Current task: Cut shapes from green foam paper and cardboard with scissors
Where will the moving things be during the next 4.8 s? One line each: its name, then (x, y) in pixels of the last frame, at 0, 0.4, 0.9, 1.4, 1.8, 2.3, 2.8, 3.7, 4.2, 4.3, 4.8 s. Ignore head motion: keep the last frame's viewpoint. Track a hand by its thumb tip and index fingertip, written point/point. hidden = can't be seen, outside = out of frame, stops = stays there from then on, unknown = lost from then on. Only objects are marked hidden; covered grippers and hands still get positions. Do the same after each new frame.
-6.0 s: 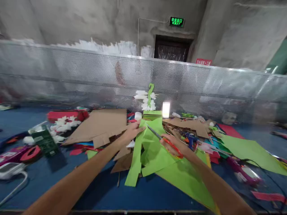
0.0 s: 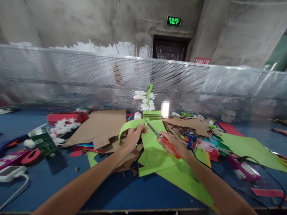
green foam paper strip: (130, 124) (131, 124) (131, 123) (132, 123) (133, 120) (135, 120) stops
left hand: (144, 123)/(147, 130) (145, 124)/(146, 130) (145, 123)/(146, 129) (146, 123)/(146, 129) (145, 123)/(143, 125) (146, 124)/(144, 127) (143, 122)/(140, 124) (144, 123)/(142, 123) stops

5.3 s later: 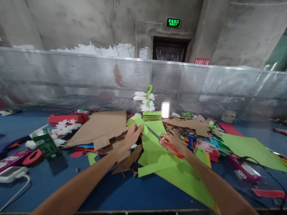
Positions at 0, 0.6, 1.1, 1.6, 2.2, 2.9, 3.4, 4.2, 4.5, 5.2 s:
green foam paper strip: (138, 121) (138, 121) (138, 119) (139, 119) (138, 120) (133, 118) (133, 118) (134, 119) (134, 120) (131, 119)
left hand: (145, 125)/(143, 122) (146, 126)/(144, 123) (143, 125)/(142, 125) (143, 125)/(142, 125) (145, 125)/(143, 124) (142, 124)/(142, 125) (144, 124)/(143, 125) (144, 125)/(143, 124) (143, 125)/(143, 125) (144, 126)/(142, 131)

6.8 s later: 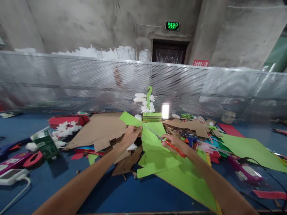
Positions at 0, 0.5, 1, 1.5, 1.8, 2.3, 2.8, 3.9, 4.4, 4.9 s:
left hand: (142, 127)/(140, 136) (143, 127)/(141, 137) (145, 127)/(141, 137) (145, 128)/(141, 136) (145, 128)/(142, 135) (146, 129)/(142, 133) (145, 128)/(144, 132) (145, 129)/(142, 135) (146, 128)/(144, 130) (146, 129)/(146, 128)

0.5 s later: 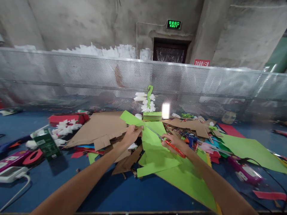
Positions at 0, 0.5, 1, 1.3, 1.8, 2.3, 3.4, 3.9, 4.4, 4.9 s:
left hand: (143, 126)/(141, 136) (145, 126)/(141, 136) (145, 127)/(142, 135) (146, 127)/(142, 134) (146, 128)/(143, 132) (146, 127)/(144, 131) (146, 128)/(142, 134) (147, 127)/(144, 129) (147, 128)/(147, 127) (147, 128)/(147, 129)

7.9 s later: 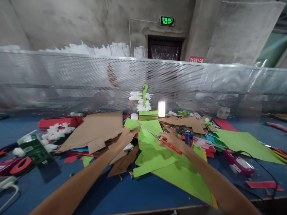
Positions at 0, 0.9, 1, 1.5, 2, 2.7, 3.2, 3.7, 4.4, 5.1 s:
left hand: (141, 127)/(137, 133) (144, 129)/(140, 134) (144, 129)/(140, 133) (140, 127)/(137, 134) (141, 127)/(139, 131) (143, 128)/(142, 129) (143, 128)/(141, 131) (140, 127)/(137, 132) (141, 128)/(139, 133) (142, 128)/(142, 128)

